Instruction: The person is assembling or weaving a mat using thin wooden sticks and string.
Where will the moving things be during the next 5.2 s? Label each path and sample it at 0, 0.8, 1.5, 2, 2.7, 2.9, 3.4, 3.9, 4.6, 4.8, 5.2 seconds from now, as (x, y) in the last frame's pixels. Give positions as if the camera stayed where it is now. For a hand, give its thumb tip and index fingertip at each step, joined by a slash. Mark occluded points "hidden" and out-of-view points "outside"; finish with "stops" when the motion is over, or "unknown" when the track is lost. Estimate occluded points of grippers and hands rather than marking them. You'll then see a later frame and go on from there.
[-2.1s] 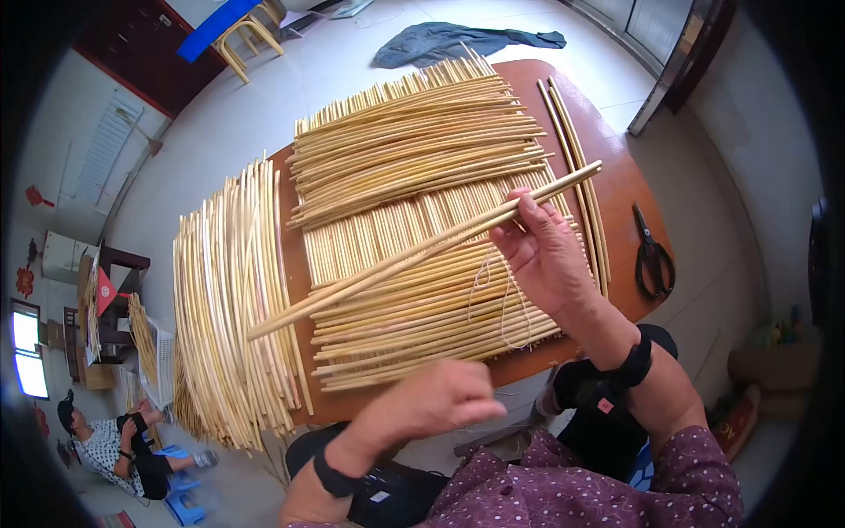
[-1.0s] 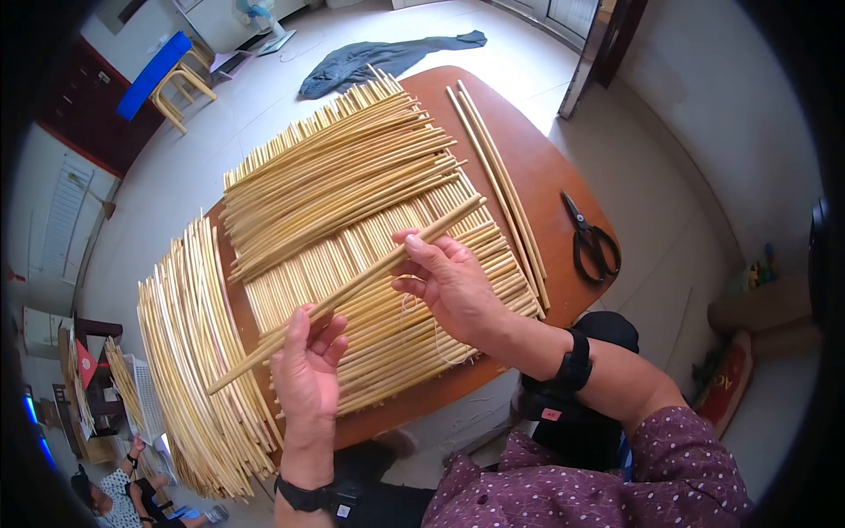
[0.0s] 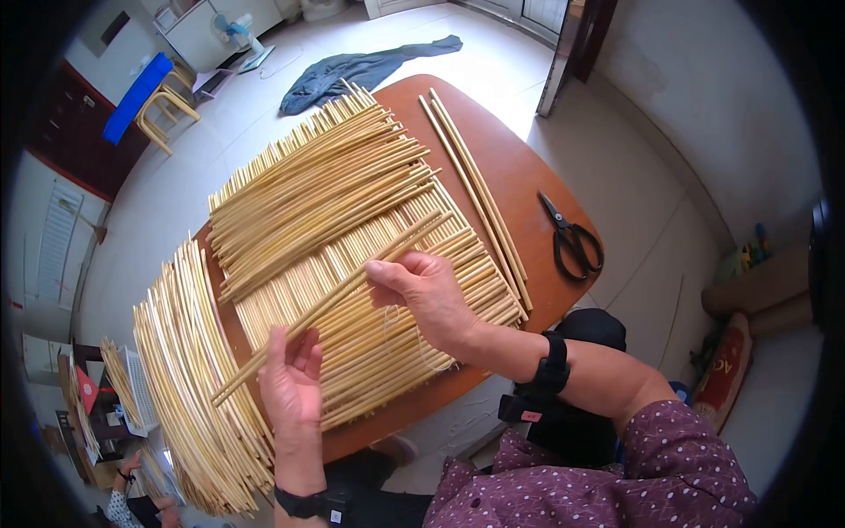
pair of thin wooden sticks: (334, 298) (339, 294) (321, 303) (316, 308) (309, 310) (308, 307) (311, 303) (349, 290) (350, 307) (354, 304) (358, 268)
left hand: (274, 332)/(283, 329) (279, 331)/(289, 328) (268, 334)/(274, 324) (270, 335)/(276, 330) (258, 337)/(267, 328) (246, 338)/(261, 328) (242, 338)/(258, 331) (322, 331)/(312, 315) (357, 317)/(354, 290) (359, 310)/(357, 284) (371, 270)/(373, 249)
right hand: (373, 264)/(368, 275) (376, 259)/(366, 264) (399, 239)/(401, 245) (399, 236)/(401, 239) (407, 232)/(408, 239) (410, 232)/(410, 238) (406, 234)/(412, 243) (391, 244)/(385, 247) (383, 265)/(376, 271) (384, 266)/(375, 272) (381, 328)/(365, 315)

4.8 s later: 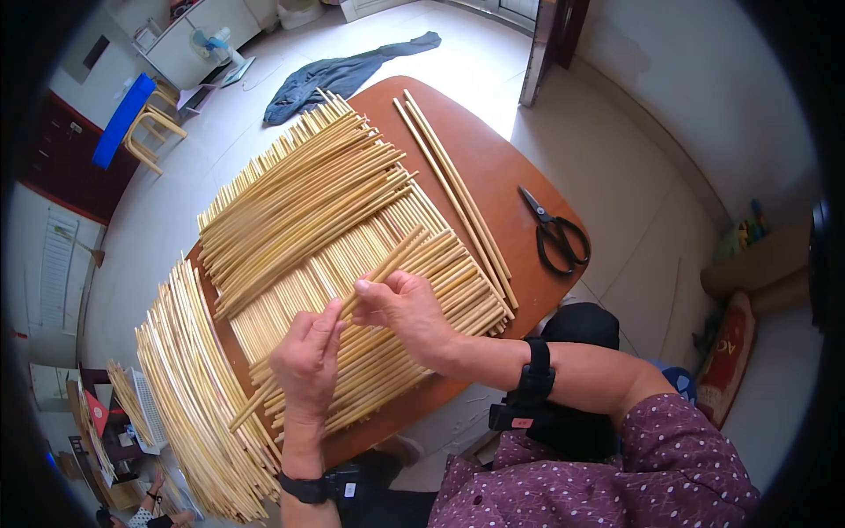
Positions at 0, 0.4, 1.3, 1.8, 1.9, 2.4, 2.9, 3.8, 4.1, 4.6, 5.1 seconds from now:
pair of thin wooden sticks: (337, 318) (339, 282) (348, 274) (341, 280) (339, 281) (341, 281) (340, 282) (326, 322) stops
white string with needle: (378, 333) (378, 333) (378, 333) (378, 333) (378, 333) (378, 333) (378, 333) (373, 301) stops
left hand: (342, 323)/(337, 299) (352, 283)/(352, 262) (359, 279)/(363, 262) (360, 280)/(360, 267) (362, 278)/(361, 266) (369, 275)/(365, 266) (370, 275)/(365, 265) (335, 326)/(321, 305) (329, 331)/(314, 310) stops
right hand: (362, 279)/(354, 285) (361, 341)/(346, 329) (416, 275)/(414, 263) (419, 272)/(414, 261) (418, 270)/(414, 260) (418, 272)/(415, 261) (418, 272)/(415, 262) (368, 337)/(369, 328) (360, 343)/(355, 329) stops

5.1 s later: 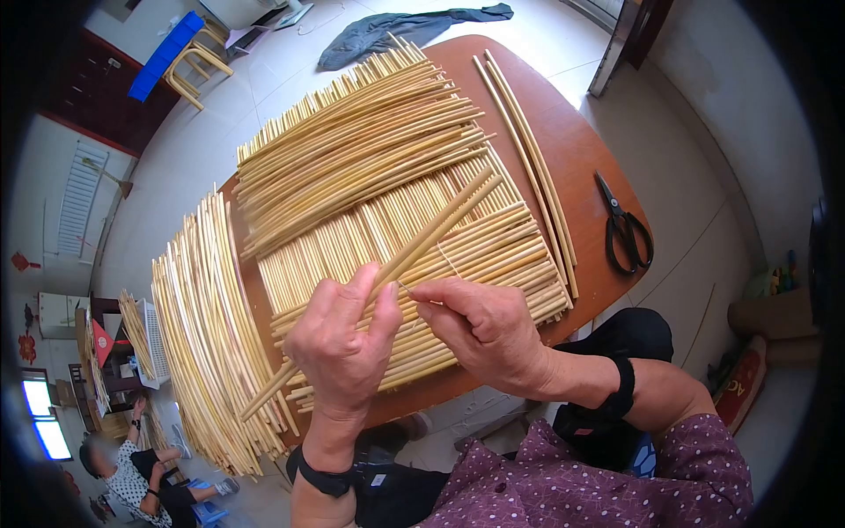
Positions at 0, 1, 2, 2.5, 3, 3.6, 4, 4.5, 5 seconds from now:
pair of thin wooden sticks: (378, 285) (378, 295) (375, 304) (385, 310) (383, 324) (329, 306) (325, 337) (309, 359) (300, 360)
white string with needle: (438, 264) (441, 264) (452, 339) (453, 341) (451, 320) (436, 314) hidden hidden hidden
left hand: (385, 292)/(372, 266) (398, 293)/(379, 271) (400, 292)/(384, 269) (415, 300)/(399, 279) (426, 301)/(413, 278) (360, 291)/(344, 273) (377, 306)/(367, 309) (339, 328)/(338, 330) unknown
right hand: (424, 311)/(421, 295) (428, 304)/(424, 288) (424, 279)/(417, 296) (432, 287)/(429, 297) (441, 260)/(434, 286) (440, 296)/(439, 279) (411, 290)/(408, 256) (366, 398)/(330, 383) (338, 392)/(300, 379)

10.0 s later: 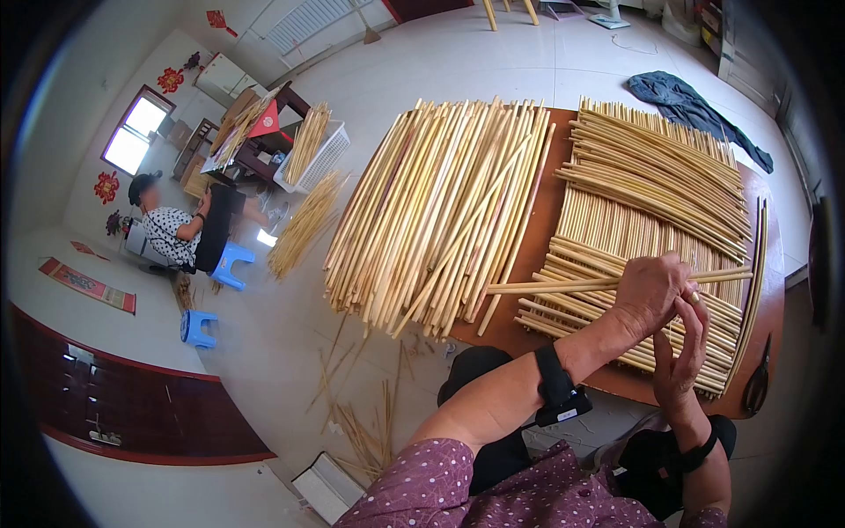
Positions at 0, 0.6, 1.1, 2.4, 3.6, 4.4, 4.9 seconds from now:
pair of thin wooden sticks: (635, 282) (632, 281) (643, 282) (682, 271) (692, 269) (692, 274) (683, 271)
white string with needle: hidden hidden hidden (696, 338) (716, 312) (732, 282) (740, 274)
left hand: (690, 281)/(677, 283) (690, 281)/(678, 282) (697, 284)/(684, 286) (734, 288)/(724, 276) (719, 291)/(717, 280) (715, 289)/(712, 279) (704, 287)/(701, 277)

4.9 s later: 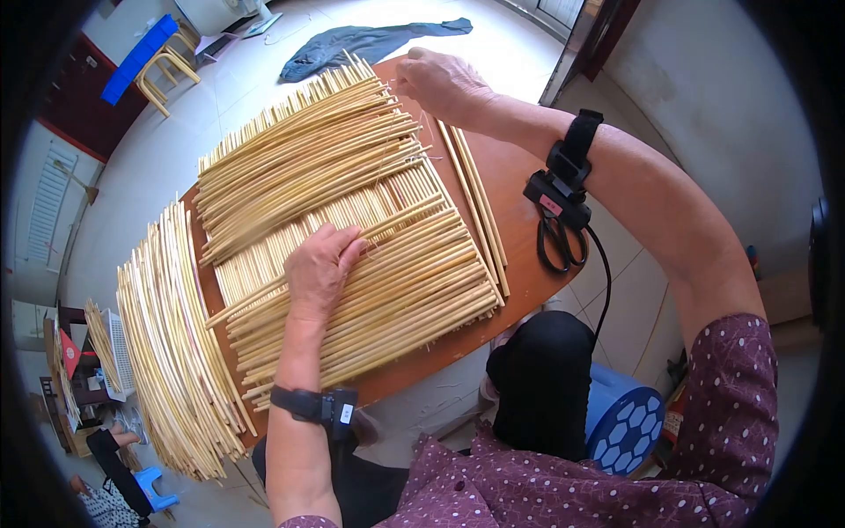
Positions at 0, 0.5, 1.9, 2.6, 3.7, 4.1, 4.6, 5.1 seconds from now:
pair of thin wooden sticks: (327, 256) (332, 252) (340, 252) (342, 254) (318, 271) (317, 271) (337, 255) (353, 250)
white string with needle: (417, 178) (420, 160) (375, 162) (360, 148) (399, 391) (388, 362) (419, 363) (420, 226)
left hand: (366, 244)/(359, 235) (369, 245)/(365, 235) (369, 251)/(374, 240) (376, 258)/(381, 233) (375, 260)/(375, 243) (375, 261)/(372, 239) stops
right hand: (403, 92)/(410, 86) (419, 46)/(425, 40) (356, 60)/(365, 57) (336, 50)/(335, 61) outside (361, 332)/(364, 329) (374, 308)/(362, 299) (406, 264)/(401, 240)

